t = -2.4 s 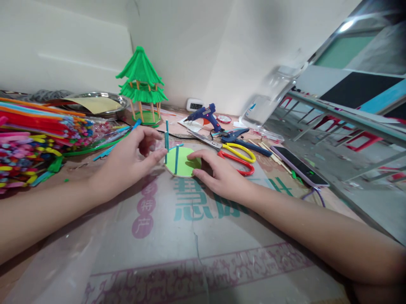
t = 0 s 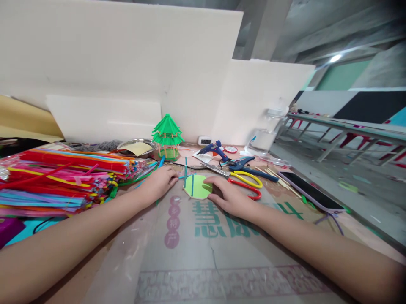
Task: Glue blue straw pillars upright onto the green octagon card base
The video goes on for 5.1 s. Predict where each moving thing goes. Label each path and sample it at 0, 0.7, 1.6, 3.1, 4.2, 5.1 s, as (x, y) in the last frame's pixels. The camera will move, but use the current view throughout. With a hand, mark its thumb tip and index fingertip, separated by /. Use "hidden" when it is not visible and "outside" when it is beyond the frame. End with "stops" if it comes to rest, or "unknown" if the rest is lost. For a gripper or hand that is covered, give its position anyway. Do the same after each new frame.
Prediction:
blue straw: (183, 178) (216, 199) (213, 205) (213, 207) (202, 207) (205, 203)
left hand: (177, 178)/(178, 180) (195, 199)/(192, 204) (204, 215)/(204, 223) (206, 220)/(204, 225) (201, 208)/(195, 217) (203, 210)/(205, 216)
right hand: (209, 195)/(204, 184) (213, 190)/(206, 187) (207, 207)/(205, 209) (206, 210)/(209, 217) (202, 213)/(203, 213) (208, 200)/(202, 199)

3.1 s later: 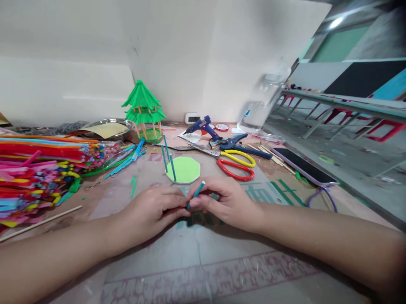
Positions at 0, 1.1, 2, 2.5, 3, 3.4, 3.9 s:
blue straw: (195, 196) (186, 195) (186, 191) (184, 192) (185, 188) (184, 185) (178, 182)
dark blue hot glue gun: (200, 125) (200, 125) (200, 125) (200, 125) (200, 125) (218, 108) (239, 131)
left hand: (190, 209)/(189, 214) (182, 196)/(175, 208) (185, 198)/(188, 205) (184, 195)/(186, 209) (184, 191)/(184, 205) (182, 189)/(186, 203) (182, 182)/(183, 193)
right hand: (188, 200)/(192, 207) (183, 203)/(186, 201) (189, 187)/(182, 186) (221, 141)/(221, 137) (202, 136)/(205, 132) (210, 119)/(213, 124) (222, 145)/(221, 141)

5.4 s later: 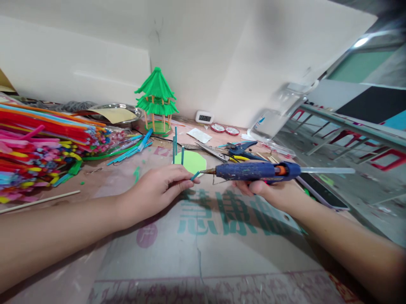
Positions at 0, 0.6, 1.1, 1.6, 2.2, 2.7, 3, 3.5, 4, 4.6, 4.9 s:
dark blue hot glue gun: (257, 171) (256, 171) (257, 171) (256, 171) (256, 171) (250, 169) (276, 128) (215, 121) (215, 126) stops
left hand: (191, 181)/(192, 190) (192, 182)/(193, 189) (192, 182)/(193, 190) (192, 182)/(193, 190) (191, 181)/(192, 190) (191, 180)/(191, 189) (192, 180)/(190, 191) (192, 181)/(195, 187) (190, 178)/(188, 189) (189, 184)/(188, 192) (198, 188)/(196, 196)
right hand: (252, 190)/(248, 194) (250, 187)/(248, 192) (241, 186)/(247, 191) (240, 185)/(245, 190) (243, 185)/(247, 190) (239, 177)/(238, 188) (259, 134)/(245, 142) (211, 130)/(214, 130) (227, 139)/(228, 135) (198, 197)/(185, 182) (201, 191)/(194, 182)

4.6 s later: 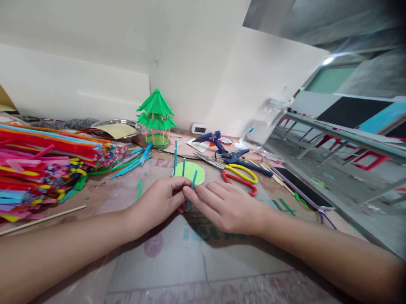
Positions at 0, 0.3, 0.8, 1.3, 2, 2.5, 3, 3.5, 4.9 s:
blue straw: (191, 191) (196, 190) (227, 158) (207, 170) (205, 179) stops
left hand: (190, 193)/(189, 200) (199, 196)/(197, 203) (172, 176)/(175, 174) (180, 188)/(181, 187) (180, 191)/(184, 192) (180, 192)/(184, 192) (180, 191)/(183, 191) (179, 191)/(183, 192) (180, 190)/(180, 194)
right hand: (199, 204)/(187, 191) (202, 198)/(196, 191) (224, 157)/(219, 160) (202, 168)/(208, 175) (200, 178)/(205, 185) (201, 180)/(204, 186) (200, 181)/(205, 187) (199, 181)/(207, 190) (201, 180)/(203, 183)

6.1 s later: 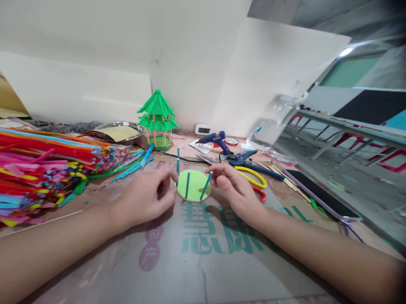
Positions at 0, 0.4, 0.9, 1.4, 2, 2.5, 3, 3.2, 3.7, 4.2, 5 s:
blue straw: (206, 187) (213, 186) (213, 182) (195, 182) stops
left hand: (175, 188)/(176, 185) (183, 185)/(176, 194) (183, 190)/(174, 197) (168, 180)/(167, 174) (173, 192)/(174, 192) (180, 182)/(179, 188) stops
right hand: (212, 175)/(206, 174) (215, 163)/(206, 166) (215, 163)/(205, 167) (213, 170)/(205, 172) (192, 185)/(192, 176) (196, 182)/(194, 179) (194, 182)/(196, 185) (194, 182)/(196, 186) (194, 182)/(195, 186) (192, 186)/(194, 189) (193, 182)/(196, 188)

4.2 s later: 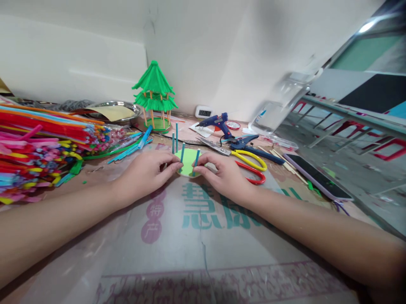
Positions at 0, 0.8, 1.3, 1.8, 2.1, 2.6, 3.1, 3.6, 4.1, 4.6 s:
left hand: (180, 165)/(178, 171) (181, 163)/(180, 169) (181, 165)/(178, 169) (180, 164)/(177, 169) (182, 167)/(178, 171) (182, 170)/(179, 174) (182, 170)/(177, 174) (179, 167)/(173, 172) (183, 171)/(180, 174) (184, 173)/(178, 176)
right hand: (193, 167)/(195, 170) (194, 164)/(197, 169) (195, 164)/(196, 164) (196, 164)/(196, 165) (195, 165)/(198, 169) (194, 165)/(199, 171) (198, 162)/(197, 159) (205, 156)/(199, 155) (196, 165)/(195, 165) (195, 167)/(199, 171)

